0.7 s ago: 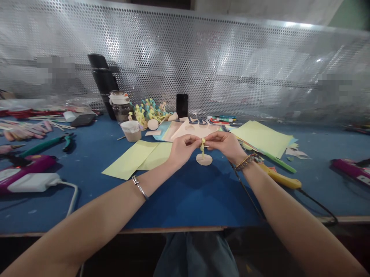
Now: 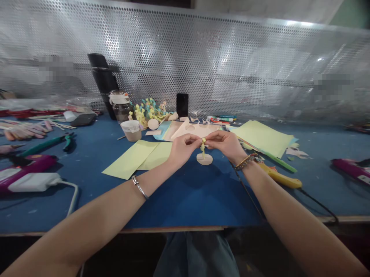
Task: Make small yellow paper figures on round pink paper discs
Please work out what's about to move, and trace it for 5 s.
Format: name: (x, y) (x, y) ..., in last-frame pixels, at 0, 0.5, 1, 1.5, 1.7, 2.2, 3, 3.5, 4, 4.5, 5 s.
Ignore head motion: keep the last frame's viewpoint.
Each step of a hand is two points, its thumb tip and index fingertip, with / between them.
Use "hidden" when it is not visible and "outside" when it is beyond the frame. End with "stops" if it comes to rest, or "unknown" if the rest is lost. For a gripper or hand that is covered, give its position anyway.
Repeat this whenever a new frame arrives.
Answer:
yellow paper figure on a round pink disc: (204, 152) (204, 152) (203, 150) (203, 151) (202, 151) (211, 139) (208, 134) (213, 133) stops
left hand: (201, 140)/(200, 142) (204, 148)/(199, 140) (199, 143)/(196, 136) (200, 143)/(197, 135) (201, 144)/(198, 135) (195, 133)/(197, 143) (199, 141)/(201, 146) (202, 142)/(202, 145) stops
right hand: (205, 143)/(206, 140) (203, 144)/(206, 140) (203, 142)/(203, 142) (200, 147)/(201, 148) (200, 147)/(202, 149) (209, 138)/(209, 139) (209, 138)/(207, 128) (209, 135)/(216, 118) (206, 139)/(216, 115) (205, 139)/(213, 117) (205, 139)/(213, 117)

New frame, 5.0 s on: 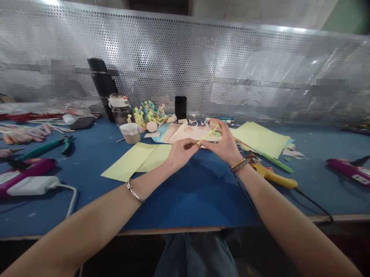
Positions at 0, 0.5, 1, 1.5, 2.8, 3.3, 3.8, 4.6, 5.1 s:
yellow paper figure on a round pink disc: (209, 135) (203, 131) (205, 140) (201, 151) (200, 155) stops
left hand: (200, 145)/(201, 148) (196, 142)/(197, 146) (194, 142)/(198, 147) (199, 143)/(196, 138) (194, 144)/(198, 139) (196, 146)/(198, 140) (201, 152)/(200, 142) stops
right hand: (202, 141)/(210, 119) (212, 136)/(209, 128) (204, 139)/(203, 139) (197, 148)/(200, 146) (198, 151)/(201, 147) (198, 152)/(200, 147) (202, 149)/(202, 142) stops

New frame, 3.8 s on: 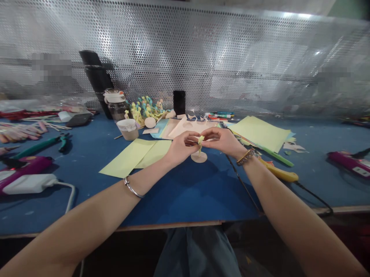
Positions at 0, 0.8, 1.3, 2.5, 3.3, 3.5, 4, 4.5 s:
left hand: (201, 147)/(200, 137) (200, 147)/(200, 137) (199, 147)/(200, 138) (201, 153)/(201, 142) (204, 152)/(198, 137) (203, 153)/(199, 138) (204, 149)/(202, 145) (203, 151)/(201, 150)
right hand: (201, 144)/(201, 137) (200, 142)/(201, 137) (201, 143)/(203, 138) (201, 141)/(202, 136) (207, 153)/(205, 153) (206, 153)/(207, 155) (205, 140)/(202, 135) (201, 141)/(201, 140)

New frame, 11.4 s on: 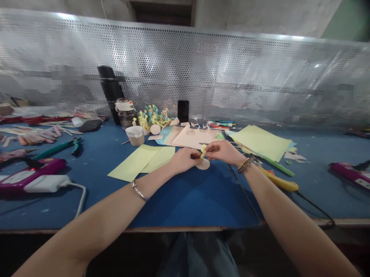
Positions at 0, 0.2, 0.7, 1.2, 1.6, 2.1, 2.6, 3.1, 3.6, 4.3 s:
left hand: (203, 161)/(203, 161) (203, 162)/(203, 162) (202, 163)/(201, 162) (202, 163)/(201, 163) (202, 163)/(201, 163) (203, 162)/(200, 162) (202, 159)/(199, 157) (203, 159)/(200, 156) (203, 155)/(199, 153) (200, 152)/(201, 150)
right hand: (204, 156)/(205, 153) (204, 156)/(205, 153) (205, 156)/(205, 153) (204, 158)/(204, 155) (203, 157)/(203, 159) (203, 160)/(203, 160) (203, 161)/(203, 161) (203, 161)/(203, 160) (203, 160)/(202, 159) (202, 155)/(202, 156)

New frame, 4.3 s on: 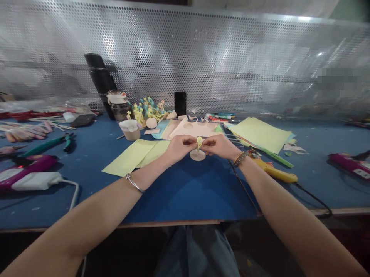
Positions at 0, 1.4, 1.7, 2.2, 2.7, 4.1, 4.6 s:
left hand: (197, 145)/(198, 144) (197, 141)/(199, 139) (196, 141)/(197, 139) (194, 153)/(197, 149) (196, 153)/(196, 151) stops

